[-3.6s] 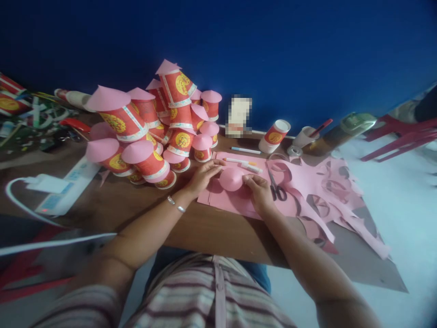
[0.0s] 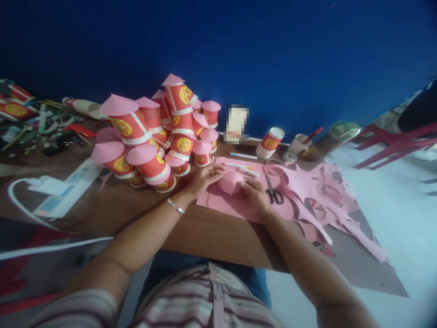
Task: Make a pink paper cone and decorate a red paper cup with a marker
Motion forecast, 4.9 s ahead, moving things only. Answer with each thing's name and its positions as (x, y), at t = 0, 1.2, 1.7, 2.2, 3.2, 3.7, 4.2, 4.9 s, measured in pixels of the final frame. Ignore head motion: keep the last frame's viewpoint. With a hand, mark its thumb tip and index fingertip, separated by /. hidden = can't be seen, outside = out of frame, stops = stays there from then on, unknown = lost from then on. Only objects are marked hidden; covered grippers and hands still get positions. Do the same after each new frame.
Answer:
left hand: (224, 176)/(224, 171) (226, 179)/(226, 172) (226, 178)/(226, 175) (224, 178)/(219, 179) (225, 178)/(224, 180) (224, 176)/(222, 178) (227, 183)/(227, 176) (226, 179)/(226, 173)
right hand: (239, 182)/(238, 186) (237, 183)/(237, 188) (240, 182)/(240, 186) (231, 191)/(231, 192) (237, 183)/(237, 190) (236, 183)/(237, 188) (239, 182)/(241, 187) (240, 182)/(241, 187)

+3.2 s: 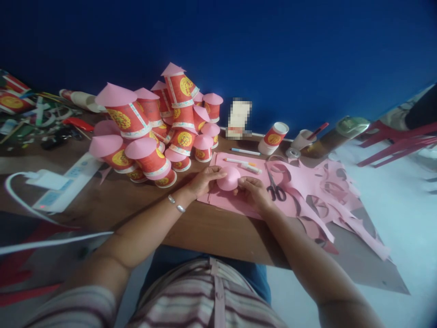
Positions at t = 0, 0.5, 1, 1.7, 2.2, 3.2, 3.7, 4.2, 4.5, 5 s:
left hand: (227, 174)/(226, 176) (226, 172)/(223, 173) (229, 179)/(228, 172) (228, 175)/(227, 168) (227, 173)/(227, 169) (227, 174)/(228, 168) (229, 178)/(230, 169) (227, 175)/(227, 168) (226, 172)/(225, 166) (223, 169)/(221, 170)

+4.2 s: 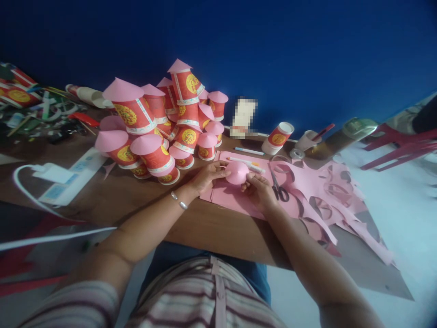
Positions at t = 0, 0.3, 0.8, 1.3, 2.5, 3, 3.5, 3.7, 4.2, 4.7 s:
pink paper cone: (237, 173) (236, 172) (230, 172) (230, 173) (225, 168) (224, 167) stops
black-handled scissors: (278, 187) (278, 187) (278, 187) (278, 187) (274, 188) (260, 175) (246, 165) (243, 176) stops
left hand: (231, 174)/(230, 166) (230, 171)/(229, 165) (227, 167)/(224, 169) (226, 171)/(225, 169) (221, 162)/(219, 159) (220, 162)/(220, 156) (215, 158)/(217, 154) (216, 160)/(218, 154) stops

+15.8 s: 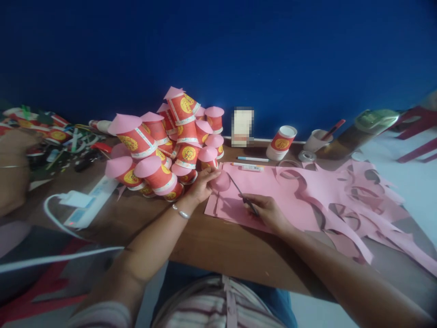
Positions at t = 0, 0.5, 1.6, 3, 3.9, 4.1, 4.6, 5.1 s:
pink paper cone: (220, 180) (220, 180) (220, 178) (219, 180) (245, 160) (225, 179) (193, 198) (193, 198)
black-handled scissors: (243, 197) (244, 197) (246, 195) (270, 190) (269, 193) stops
left hand: (220, 172)/(215, 175) (221, 172)/(214, 175) (219, 170)/(212, 173) (218, 171)/(216, 172) (231, 190)/(217, 197) (251, 242)/(234, 240) (250, 238)/(234, 239) (252, 223)/(244, 226)
right hand: (242, 203)/(236, 196) (243, 202)/(237, 195) (244, 201)/(238, 194) (279, 196)/(273, 186) (255, 163)/(260, 172) (228, 173)/(237, 180) (214, 185)/(209, 183) (268, 191)/(266, 184)

